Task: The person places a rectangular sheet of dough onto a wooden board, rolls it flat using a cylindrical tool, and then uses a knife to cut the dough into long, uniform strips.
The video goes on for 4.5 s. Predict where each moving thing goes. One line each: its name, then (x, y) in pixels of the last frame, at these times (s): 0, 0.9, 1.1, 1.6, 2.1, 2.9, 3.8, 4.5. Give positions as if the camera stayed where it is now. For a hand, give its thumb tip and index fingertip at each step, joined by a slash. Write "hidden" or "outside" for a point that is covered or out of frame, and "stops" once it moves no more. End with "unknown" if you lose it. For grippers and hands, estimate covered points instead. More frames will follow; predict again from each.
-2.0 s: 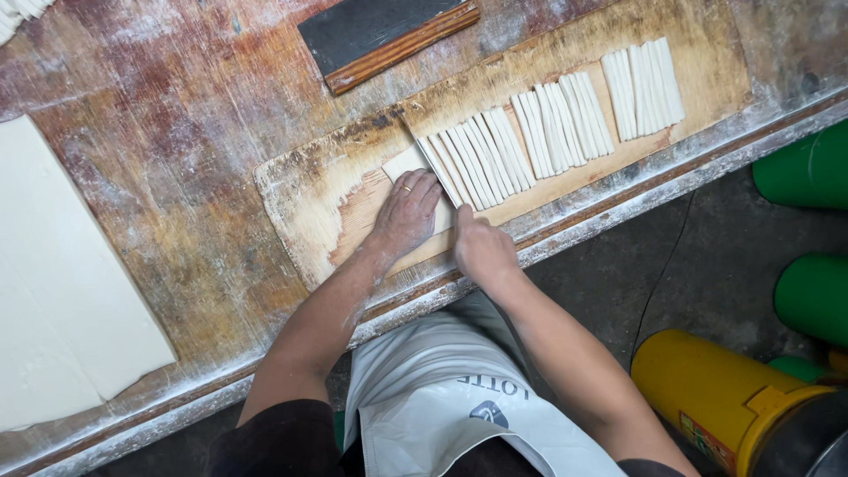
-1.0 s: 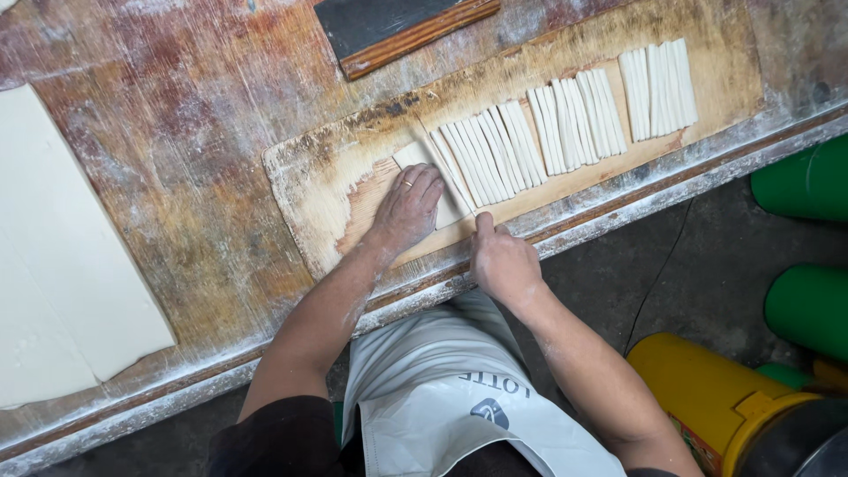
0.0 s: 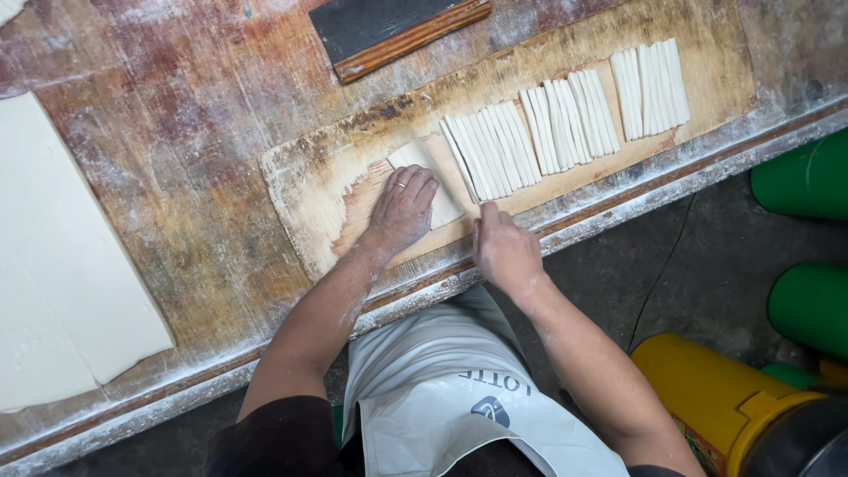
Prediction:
knife with red and yellow handle: (469, 205) (468, 193) (454, 221) (462, 191) (436, 203) (440, 224) (433, 227) (496, 182)
small piece of dough: (427, 176) (423, 178) (420, 177) (422, 180) (415, 186) (417, 191) (412, 193) (410, 204)
left hand: (427, 199)/(435, 187) (423, 202)/(432, 190) (424, 203)/(429, 191) (421, 202)/(428, 190) (421, 206)/(423, 197) (420, 208)/(418, 202) (415, 212)/(413, 205) (402, 202)/(400, 202)
right hand: (482, 223)/(485, 220) (472, 226)/(477, 219) (469, 254)/(471, 246) (461, 224)/(469, 218) (453, 237)/(452, 227) (461, 259)/(462, 250) (455, 259)/(458, 251) (499, 210)/(508, 205)

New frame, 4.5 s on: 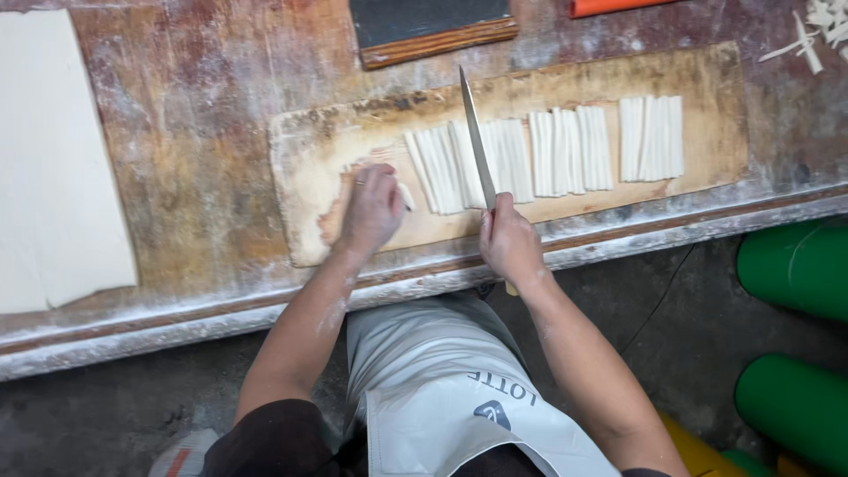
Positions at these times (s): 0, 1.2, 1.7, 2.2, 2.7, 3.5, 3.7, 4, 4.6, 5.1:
knife with red and yellow handle: (486, 186) (707, 88) (808, 88) (817, 87) stops
dough scraper with wooden handle: (433, 24) (433, 24) (433, 24) (433, 24) (433, 18) (661, 92) (652, 142) (656, 204) (644, 225) (617, 168)
small piece of dough: (403, 196) (621, 116) (814, 44) (785, 45) stops
left hand: (395, 191)/(392, 191) (641, 115)/(638, 109) (843, 76)/outside (539, 97)/(532, 85) (430, 112)/(419, 103) (583, 130)/(570, 108) (594, 154)/(583, 154) (605, 183)/(591, 185) (593, 187)/(590, 180) (547, 168)/(548, 162)
right hand: (486, 216)/(495, 214) (678, 138)/(682, 116) (771, 130)/(784, 113) (583, 82)/(585, 63) (458, 52)/(443, 38) (680, 94)/(683, 69) (666, 140)/(664, 121) (653, 208)/(642, 210) (636, 236)/(630, 239) (617, 176)/(611, 183)

